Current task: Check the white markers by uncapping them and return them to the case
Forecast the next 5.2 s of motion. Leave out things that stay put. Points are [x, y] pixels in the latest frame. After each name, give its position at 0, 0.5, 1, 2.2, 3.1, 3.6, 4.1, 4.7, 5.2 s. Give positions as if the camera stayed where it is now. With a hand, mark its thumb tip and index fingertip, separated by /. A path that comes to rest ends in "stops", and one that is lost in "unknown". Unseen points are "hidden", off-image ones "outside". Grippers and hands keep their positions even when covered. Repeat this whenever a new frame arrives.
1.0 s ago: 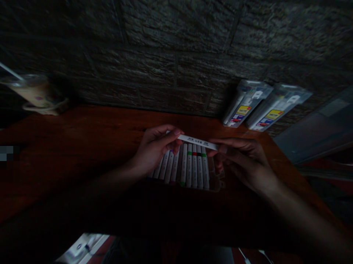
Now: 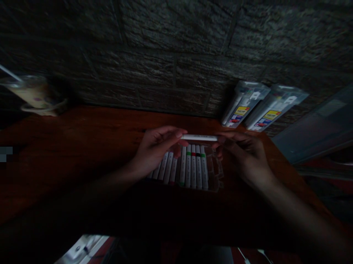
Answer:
white marker with light green end: [200, 138] [202, 137] [206, 139] [200, 155] [200, 149] [199, 142] [200, 140] [203, 138] [207, 138]
left hand: [184, 134]/[187, 134] [182, 135]/[193, 131] [187, 140]/[196, 133] [196, 159]/[193, 157] [191, 145]/[193, 145] [187, 136]/[187, 138] [182, 132]/[186, 137] [181, 132]/[192, 133] [190, 142]/[198, 130]
right hand: [219, 138]/[215, 136] [222, 134]/[220, 137] [224, 133]/[223, 136] [201, 159]/[201, 155] [206, 151]/[205, 149] [215, 144]/[210, 142] [220, 137]/[212, 137] [225, 133]/[220, 134] [223, 134]/[222, 134]

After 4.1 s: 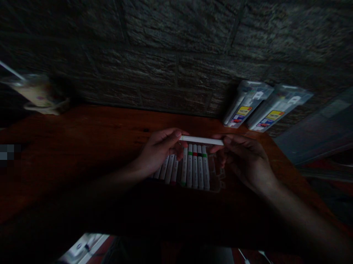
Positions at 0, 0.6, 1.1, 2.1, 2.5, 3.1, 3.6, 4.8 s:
white marker with light green end: [202, 140] [205, 137] [209, 138] [206, 141] [204, 147] [202, 155] [205, 156] [200, 143]
left hand: [184, 132]/[188, 136] [183, 132]/[194, 133] [192, 142]/[200, 130] [192, 144]/[196, 138] [194, 150]/[196, 145] [200, 157]/[201, 156] [205, 161]/[208, 157] [187, 136]/[189, 138]
right hand: [223, 137]/[214, 137] [227, 133]/[222, 134] [225, 134]/[224, 134] [223, 137]/[222, 140] [210, 149]/[211, 146] [202, 159]/[206, 156] [203, 159]/[207, 156] [215, 148]/[214, 144]

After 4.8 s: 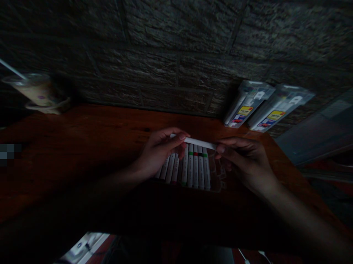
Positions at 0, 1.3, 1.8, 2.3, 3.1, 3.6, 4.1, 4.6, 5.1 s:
white marker with light green end: [201, 143] [208, 139] [210, 140] [208, 143] [204, 151] [204, 157] [204, 156] [205, 146] [204, 141]
left hand: [188, 136]/[189, 138] [185, 135]/[200, 134] [188, 138]/[202, 134] [192, 139]/[198, 136] [198, 151]/[196, 148] [202, 159]/[204, 158] [202, 160]/[200, 156] [193, 143]/[194, 141] [188, 135]/[189, 137]
right hand: [216, 148]/[215, 144] [227, 136]/[226, 138] [229, 135]/[227, 137] [220, 140]/[220, 144] [208, 154]/[208, 151] [204, 160]/[207, 159] [204, 160]/[207, 158] [211, 152]/[210, 146] [221, 144]/[214, 144]

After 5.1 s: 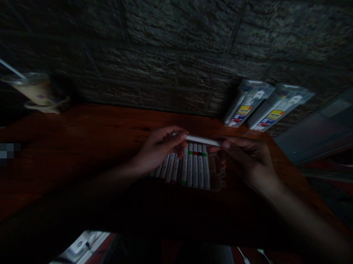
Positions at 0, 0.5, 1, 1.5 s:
white marker with light green end: [204, 140] [205, 137] [210, 136] [207, 140]
left hand: [188, 134]/[188, 137] [184, 132]/[192, 132] [189, 137]/[199, 129] [191, 140]/[196, 135]
right hand: [221, 143]/[213, 143] [227, 135]/[222, 136] [228, 132]/[223, 132] [221, 140]/[220, 137]

